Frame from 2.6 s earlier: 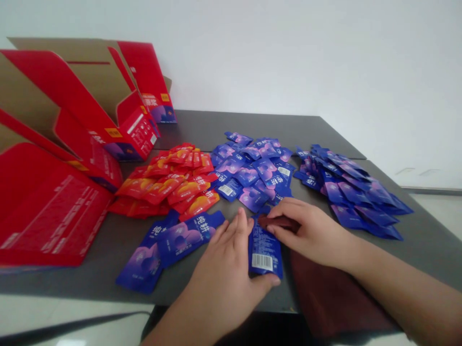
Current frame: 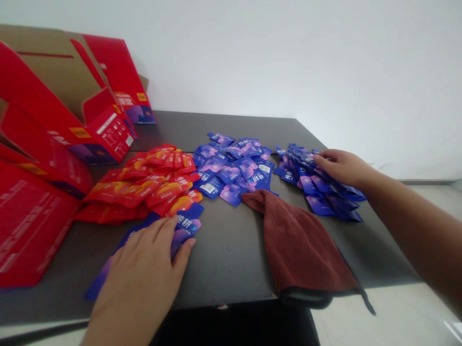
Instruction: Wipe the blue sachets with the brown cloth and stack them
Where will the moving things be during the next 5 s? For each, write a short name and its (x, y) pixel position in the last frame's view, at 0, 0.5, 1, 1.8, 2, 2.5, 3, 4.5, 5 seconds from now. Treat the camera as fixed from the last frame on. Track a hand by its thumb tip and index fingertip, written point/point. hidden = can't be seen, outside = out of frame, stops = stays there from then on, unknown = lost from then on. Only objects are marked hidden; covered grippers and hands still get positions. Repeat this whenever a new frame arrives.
brown cloth: (303, 248) (303, 248) (283, 245) (275, 299) (273, 271) (277, 307) (278, 275) (282, 288) (282, 290)
blue sachet: (178, 234) (178, 234) (238, 256) (235, 252) (238, 255) (235, 251) (238, 254) stops
left hand: (186, 236)/(174, 219) (185, 239)/(176, 221) (242, 277)/(230, 230) (243, 292)/(230, 221) (245, 294)/(228, 219) (247, 292)/(231, 219) (250, 292)/(230, 219) unknown
right hand: (312, 157)/(314, 161) (338, 178)/(333, 165) (271, 227)/(263, 201) (238, 258)/(239, 266) (241, 230)/(241, 233) (237, 270)/(242, 274) (242, 225)/(238, 224) (238, 238)/(235, 237) (239, 239)/(235, 237)

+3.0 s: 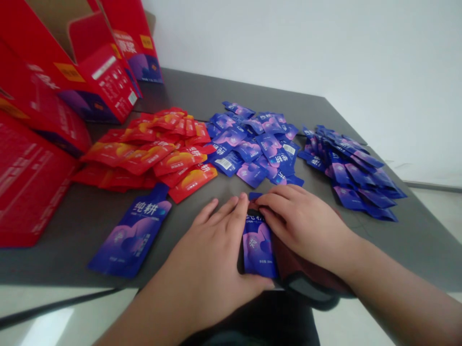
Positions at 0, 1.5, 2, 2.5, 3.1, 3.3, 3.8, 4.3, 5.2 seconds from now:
brown cloth: (300, 267) (305, 282) (305, 283) (302, 284) (312, 300) (310, 280) (306, 313) (311, 262) (296, 304)
blue sachet: (258, 240) (258, 239) (258, 239) (258, 239) (257, 238) (260, 240) (258, 237) (264, 232) (249, 237)
right hand: (263, 210)/(257, 207) (260, 224)/(253, 221) (262, 225)/(254, 221) (262, 227)/(252, 221) (262, 252)/(262, 253) (264, 226)/(262, 226) (268, 282)/(266, 280) (280, 201)/(281, 204) (248, 261)/(242, 261)

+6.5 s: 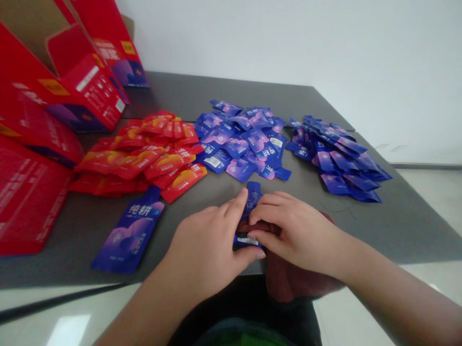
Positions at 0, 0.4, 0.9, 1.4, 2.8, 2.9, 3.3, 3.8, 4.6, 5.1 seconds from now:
brown cloth: (297, 279) (301, 247) (304, 270) (304, 281) (314, 256) stops
blue sachet: (248, 219) (255, 220) (255, 220) (254, 216) (356, 122) (373, 126) (354, 142) (357, 139) (357, 143) (364, 142)
left hand: (256, 244)/(245, 192) (258, 249)/(248, 204) (256, 246)/(243, 185) (255, 244)/(242, 187) (303, 233)/(293, 198) (299, 229)/(291, 204) (299, 229)/(291, 207) (298, 229)/(291, 214) (297, 229)/(288, 221) (297, 228)/(289, 220)
right hand: (251, 234)/(252, 233) (262, 193)/(263, 195) (259, 222)/(258, 222) (264, 239)/(256, 239) (339, 141)/(339, 114) (357, 137)/(359, 116) (348, 143)/(344, 137) (352, 140)/(350, 132) (357, 144)/(350, 142) (364, 151)/(353, 142)

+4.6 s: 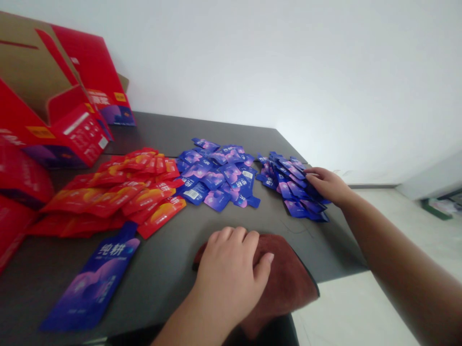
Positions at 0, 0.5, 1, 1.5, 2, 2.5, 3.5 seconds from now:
blue sachet: (306, 174) (310, 173) (301, 174) (304, 175) (308, 175) (331, 197) (310, 193)
right hand: (306, 175)/(302, 173) (311, 180)/(304, 173) (290, 174)/(290, 168) (299, 174)/(298, 170) (303, 175)/(304, 168) (330, 201)/(331, 198) (302, 193)/(303, 185)

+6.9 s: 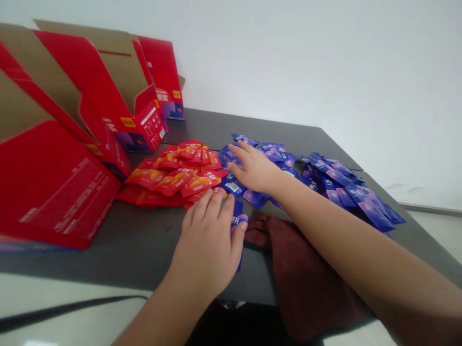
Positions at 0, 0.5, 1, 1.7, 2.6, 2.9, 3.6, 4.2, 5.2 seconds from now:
brown cloth: (307, 274) (307, 274) (307, 274) (307, 274) (308, 305) (308, 292) (301, 307) (311, 295) (304, 281)
blue sachet: (237, 231) (226, 232) (226, 232) (232, 233) (264, 252) (266, 257) (268, 251) (268, 252) (272, 254)
left hand: (241, 220)/(232, 196) (215, 201)/(218, 188) (207, 195)/(213, 182) (227, 224)/(233, 207) (273, 291)/(263, 215) (275, 286)/(265, 217) (275, 284)/(269, 222) (274, 281)/(266, 216) (278, 289)/(280, 232)
right hand: (230, 165)/(229, 146) (221, 164)/(218, 156) (229, 167)/(226, 157) (243, 191)/(235, 173) (271, 263)/(267, 265) (269, 243)/(265, 248) (277, 276)/(266, 283) (275, 230)/(265, 230) (286, 220)/(279, 216)

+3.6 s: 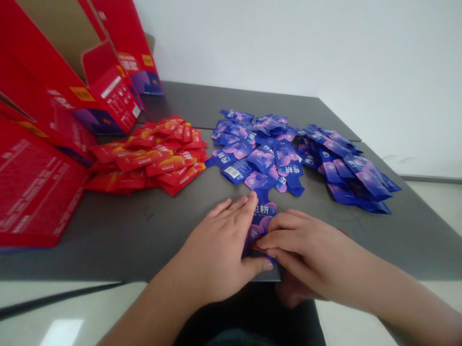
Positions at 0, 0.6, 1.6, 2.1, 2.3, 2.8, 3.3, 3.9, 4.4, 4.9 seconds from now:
brown cloth: (295, 286) (306, 270) (300, 258) (311, 257) (301, 277) (294, 284) (292, 285) (291, 279) (290, 290) (298, 275)
blue sachet: (261, 229) (261, 230) (266, 232) (261, 232) (261, 238) (261, 245) (263, 240) (261, 234) (260, 237) (260, 239)
left hand: (268, 261)/(262, 200) (268, 258)/(258, 193) (272, 265)/(273, 209) (243, 242)/(260, 229) (266, 260)/(255, 225) (268, 282)/(254, 202) (262, 258)/(250, 204) (264, 258)/(248, 196) (262, 265)/(249, 195) (262, 263)/(248, 196)
right hand: (270, 254)/(258, 262) (268, 208)/(257, 209) (280, 196)/(272, 193) (300, 192)/(299, 187) (286, 213)/(280, 201) (265, 224)/(261, 229) (273, 229)/(265, 227) (262, 217)/(257, 219) (267, 237)/(257, 238) (265, 209)/(258, 210)

